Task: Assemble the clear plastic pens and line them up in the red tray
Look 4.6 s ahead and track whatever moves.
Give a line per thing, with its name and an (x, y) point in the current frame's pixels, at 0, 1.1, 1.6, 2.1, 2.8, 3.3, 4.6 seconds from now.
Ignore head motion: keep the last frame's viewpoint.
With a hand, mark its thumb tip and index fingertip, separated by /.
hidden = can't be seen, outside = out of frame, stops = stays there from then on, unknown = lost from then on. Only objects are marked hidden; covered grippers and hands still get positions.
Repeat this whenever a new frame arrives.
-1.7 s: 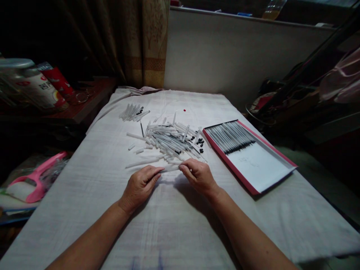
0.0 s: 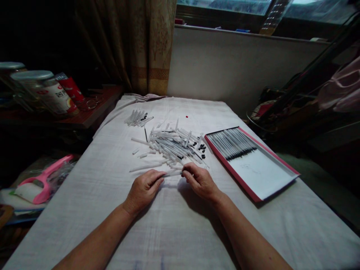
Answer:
clear plastic pen with black end: (171, 173) (146, 174) (157, 172) (166, 174) (167, 178) (177, 166) (222, 143)
clear pen cap: hidden hidden (176, 167) (177, 170) (173, 176) (188, 160) hidden
left hand: (163, 179)/(167, 175) (148, 164)/(152, 168) (157, 177)/(161, 170) (160, 181)/(164, 175) (161, 184)/(164, 182) (162, 178)/(164, 175) (162, 178)/(165, 174)
right hand: (184, 173)/(183, 175) (172, 160)/(174, 158) (179, 170)/(178, 167) (179, 174)/(177, 170) (175, 178)/(170, 176) (182, 166)/(182, 162) (220, 142)/(218, 139)

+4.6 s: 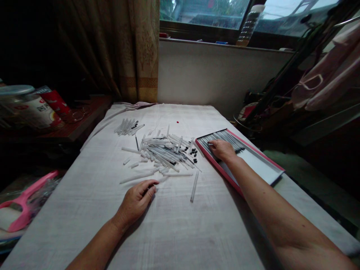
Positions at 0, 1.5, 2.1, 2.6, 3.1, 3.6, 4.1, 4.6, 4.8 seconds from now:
clear plastic pen barrel: hidden (144, 172) (138, 179) (146, 176) (149, 177) (152, 181) (157, 183) (155, 181) (155, 182)
thin black ink refill: hidden hidden hidden hidden (193, 157) (177, 169) (161, 181) hidden hidden
empty clear pen barrel: (195, 187) (195, 187) (191, 187) (190, 186) (187, 182) stops
left hand: (153, 188)/(158, 184) (145, 174)/(146, 168) (140, 172)/(140, 173) (149, 178)/(147, 175) (149, 182)/(150, 177) (152, 184)/(155, 180) (154, 188)/(159, 183) (151, 186)/(155, 180) (152, 187)/(155, 180)
right hand: (210, 146)/(208, 143) (151, 187)/(148, 186) (177, 163)/(173, 162) (197, 167)/(198, 166) (205, 155)/(204, 155) (195, 160)/(191, 161) (172, 177)/(166, 176) (198, 162)/(195, 159) (196, 163)/(195, 160)

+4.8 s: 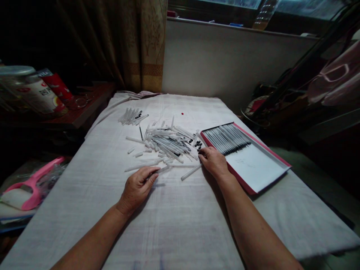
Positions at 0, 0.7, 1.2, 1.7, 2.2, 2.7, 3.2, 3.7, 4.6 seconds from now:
clear plastic pen barrel: (159, 171) (161, 172) (162, 173) (164, 175) (164, 174) (163, 174) (164, 174) (167, 163) (148, 166)
small black end plug: (200, 153) (175, 168) (172, 169) (173, 171) (173, 172) (174, 173) (174, 173) (180, 164) hidden
left hand: (156, 176)/(160, 170) (157, 177)/(161, 173) (159, 179)/(163, 173) (160, 180)/(164, 175) (159, 179)/(162, 175) (159, 179)/(162, 176) (159, 179)/(162, 175) (156, 172)/(156, 169) (152, 170)/(152, 163)
right hand: (200, 155)/(199, 152) (175, 171)/(173, 166) (173, 172)/(172, 171) (171, 170)/(175, 178) (173, 173)/(174, 178) (175, 175)/(172, 173) (174, 175)/(171, 173) (181, 162)/(179, 165) (170, 162)/(170, 162)

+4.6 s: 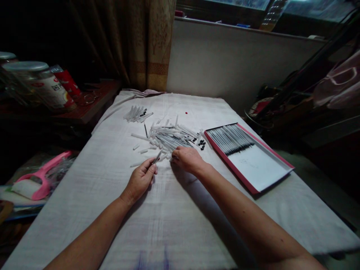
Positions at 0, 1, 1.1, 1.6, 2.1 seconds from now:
clear plastic pen barrel: (154, 162) (170, 169) (170, 169) (169, 170) (186, 151)
clear pen cap: hidden (179, 163) (178, 165) (176, 168) (202, 138)
left hand: (158, 165)/(158, 160) (166, 177)/(170, 169) (166, 177)/(170, 170) (165, 177)/(171, 171) (164, 172)/(165, 164)
right hand: (175, 159)/(175, 159) (177, 165)/(177, 162) (177, 166)/(175, 163) (175, 168)/(174, 167) (196, 141)/(193, 144)

